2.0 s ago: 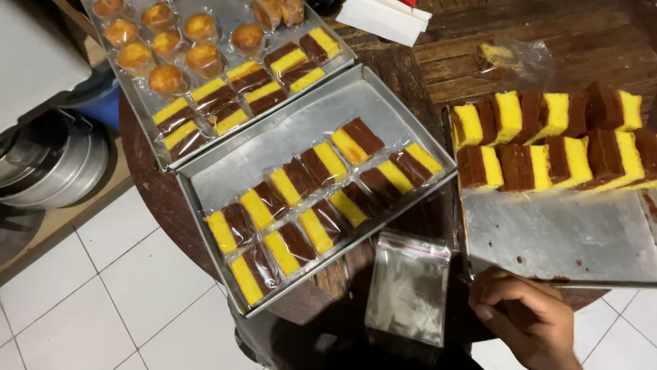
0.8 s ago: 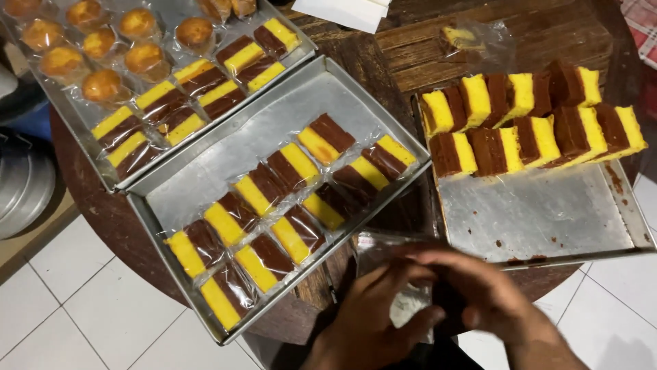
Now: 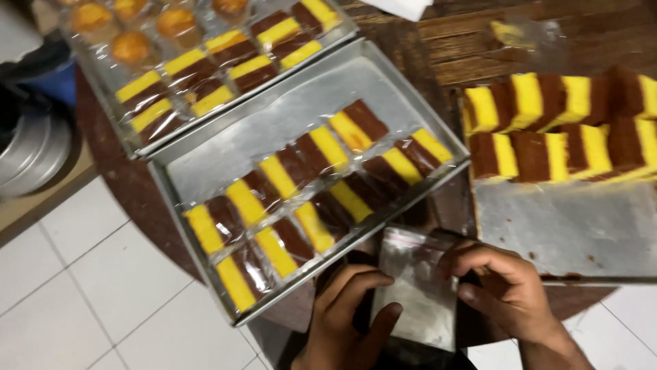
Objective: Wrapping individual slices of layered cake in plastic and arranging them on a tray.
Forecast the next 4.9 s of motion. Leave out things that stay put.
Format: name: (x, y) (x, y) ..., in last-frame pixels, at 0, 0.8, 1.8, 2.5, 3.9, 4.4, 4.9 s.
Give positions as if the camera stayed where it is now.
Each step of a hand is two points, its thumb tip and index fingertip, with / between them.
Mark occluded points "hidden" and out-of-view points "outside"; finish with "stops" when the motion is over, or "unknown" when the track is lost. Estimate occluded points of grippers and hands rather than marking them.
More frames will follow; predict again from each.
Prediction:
wrapped yellow and brown cake slice: (216, 224) (216, 224) (200, 222) (162, 171) (152, 176) stops
wrapped yellow and brown cake slice: (254, 198) (254, 198) (243, 201) (225, 144) (210, 153) stops
left hand: (395, 303)/(391, 281) (208, 208)/(202, 189) (196, 224)/(196, 210) (150, 155)/(139, 151) (167, 196)/(140, 153) (166, 203)/(125, 149) (151, 198)/(91, 144)
right hand: (460, 290)/(455, 278) (268, 198)/(251, 178) (248, 222)/(251, 189) (242, 145)/(204, 118) (225, 168)/(210, 150) (228, 171)/(219, 153) (259, 175)/(246, 145)

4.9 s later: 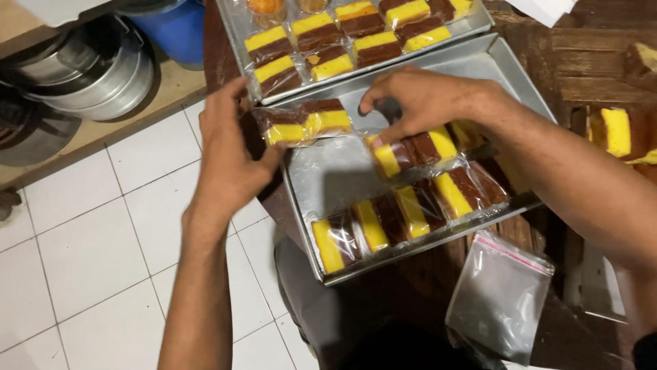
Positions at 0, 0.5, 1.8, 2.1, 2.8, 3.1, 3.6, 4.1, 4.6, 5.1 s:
wrapped yellow and brown cake slice: (336, 243) (336, 243) (332, 252) (331, 251) (320, 259) stops
wrapped yellow and brown cake slice: (378, 223) (378, 223) (378, 211) (362, 240) (357, 247) (359, 249) stops
left hand: (287, 144)/(253, 81) (319, 148)/(321, 98) (331, 242)/(319, 204) (331, 245)/(319, 231) (314, 291)/(316, 241) (316, 297)/(316, 244) (314, 313)/(308, 219) (324, 307)/(302, 219) (279, 197)/(251, 152) (284, 159)/(280, 122)
right hand: (377, 147)/(364, 115) (396, 168)/(381, 135) (392, 215)/(363, 210) (367, 232)/(336, 219) (368, 265)/(347, 235) (373, 266)/(348, 234) (383, 248)/(351, 210) (387, 246)/(368, 218) (364, 160)/(356, 134) (333, 144)/(324, 113)

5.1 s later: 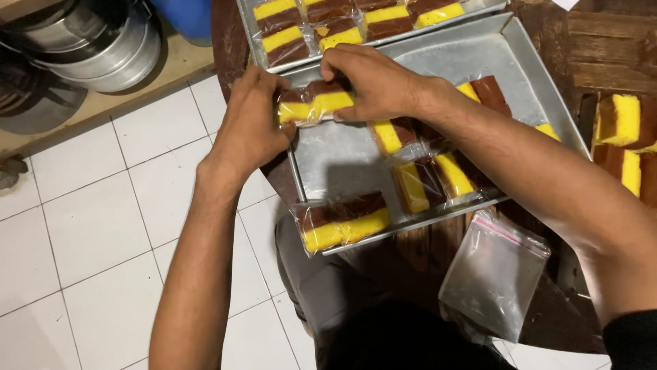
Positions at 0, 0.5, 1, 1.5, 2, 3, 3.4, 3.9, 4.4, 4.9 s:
wrapped yellow and brown cake slice: (294, 106) (298, 174) (301, 177) (323, 181) stops
wrapped yellow and brown cake slice: (330, 99) (341, 165) (341, 168) (352, 165) (352, 165) hidden hidden hidden hidden hidden
wrapped yellow and brown cake slice: (394, 135) (394, 135) (396, 129) (397, 125) (385, 122) (392, 140) (394, 138) (397, 152) (400, 155) (401, 156)
wrapped yellow and brown cake slice: (421, 185) (421, 185) (421, 185) (421, 185) (421, 185) (421, 185) (411, 177) (415, 200) stops
left hand: (289, 128)/(287, 89) (300, 204)/(305, 155) (284, 210)/(304, 154) (328, 179)/(326, 127) (331, 191)/(334, 165) (378, 179)/(368, 150) (371, 179)/(360, 142) (359, 187)/(363, 161) (376, 187)/(375, 168) (371, 189)/(378, 148)
right hand: (339, 117)/(332, 82) (356, 185)/(347, 152) (364, 184)/(352, 156) (389, 141)/(408, 112) (371, 143)/(372, 113) (403, 152)/(403, 136) (406, 203)/(406, 161) (422, 213)/(401, 190) (419, 229)/(404, 199) (426, 189)/(417, 177)

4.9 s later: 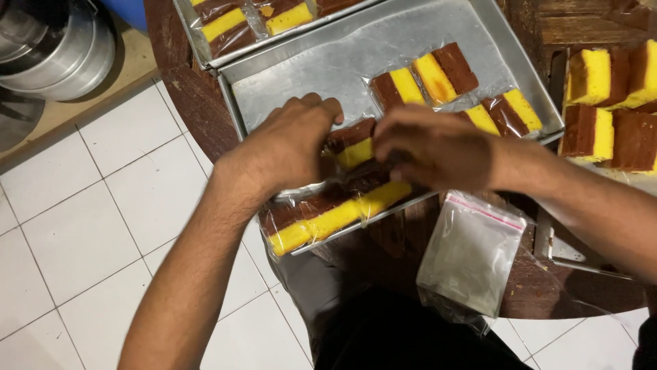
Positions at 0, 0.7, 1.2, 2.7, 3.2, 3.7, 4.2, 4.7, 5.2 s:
wrapped yellow and brown cake slice: (436, 164) (436, 164) (436, 164) (436, 164) (436, 164) (436, 164) (436, 164) (440, 143) (443, 153)
left hand: (333, 182)/(337, 135) (298, 193)/(307, 137) (311, 195)/(302, 146) (313, 186)/(310, 142) (302, 159)/(296, 109) (318, 136)/(315, 103) (369, 137)/(354, 103) (389, 100)/(380, 75) (395, 113)/(373, 82)
right hand: (392, 174)/(382, 162) (378, 160)/(361, 135) (369, 160)/(354, 140) (375, 162)/(363, 137) (377, 155)/(362, 133) (409, 148)/(403, 109) (399, 129)/(374, 78) (408, 153)/(431, 136) (428, 168)/(432, 148)

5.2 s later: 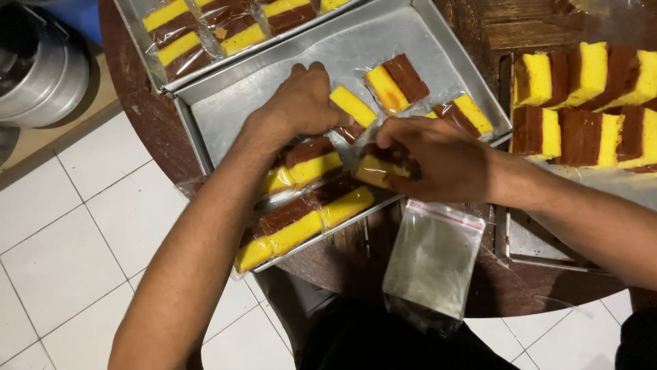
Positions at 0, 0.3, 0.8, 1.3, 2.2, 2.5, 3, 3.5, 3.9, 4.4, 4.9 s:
wrapped yellow and brown cake slice: (349, 113) (342, 111) (340, 134) (343, 136) (355, 134) (356, 133) (351, 138) stops
wrapped cake slice with orange spot: (396, 83) (396, 83) (396, 83) (396, 83) (396, 83) (396, 83) (396, 83) (403, 79) (374, 48) (353, 49) (378, 52)
wrapped yellow and brown cake slice: (382, 166) (373, 176) (376, 178) (384, 174) stops
wrapped yellow and brown cake slice: (427, 117) (427, 117) hidden hidden hidden hidden (433, 132) (443, 115) (434, 99) (461, 98) (499, 78)
left hand: (352, 125)/(330, 96) (349, 120)/(333, 77) (360, 146)/(323, 106) (341, 163)/(312, 133) (346, 158)/(325, 133) (347, 159)/(326, 133) (365, 95)/(368, 55) (368, 100)/(392, 72) (343, 92)/(345, 51) (318, 100)/(314, 55) (401, 107)/(409, 56)
right hand: (384, 178)/(385, 158) (387, 189)/(367, 165) (400, 180)/(377, 162) (363, 152)/(351, 124) (402, 189)/(384, 161) (410, 183)/(393, 155) (429, 158)/(437, 116) (427, 150)/(438, 117) (423, 129)/(432, 96) (469, 114)/(468, 88) (495, 103)/(502, 67)

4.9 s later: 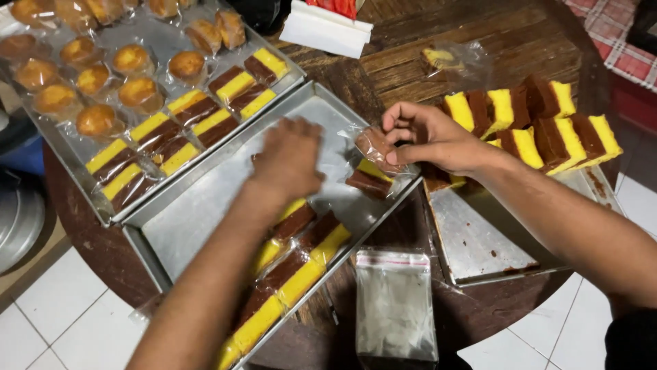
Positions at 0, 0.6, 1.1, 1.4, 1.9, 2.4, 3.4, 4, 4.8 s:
wrapped cake slice with orange spot: (257, 160) (257, 160) (257, 160) (257, 160) (257, 160) (257, 160) (264, 157) (377, 192) (379, 190)
wrapped yellow and brown cake slice: (378, 149) (371, 183) (345, 211) (352, 212) stops
wrapped yellow and brown cake slice: (372, 178) (350, 154) (313, 166) (314, 174) (317, 191) stops
left hand: (323, 181)/(317, 139) (349, 175)/(334, 149) (314, 184)/(290, 162) (321, 195)/(291, 165) (312, 189)/(294, 178) (311, 201)/(291, 194) (240, 196)/(229, 180) (318, 191)/(303, 180) (317, 200)/(311, 182)
right hand: (390, 162)/(386, 134) (394, 205)/(371, 160) (362, 220)/(335, 203) (372, 218)/(345, 204) (361, 206)/(353, 189) (361, 215)/(354, 198) (283, 172)/(255, 136) (399, 199)/(362, 183) (410, 189)/(355, 166)

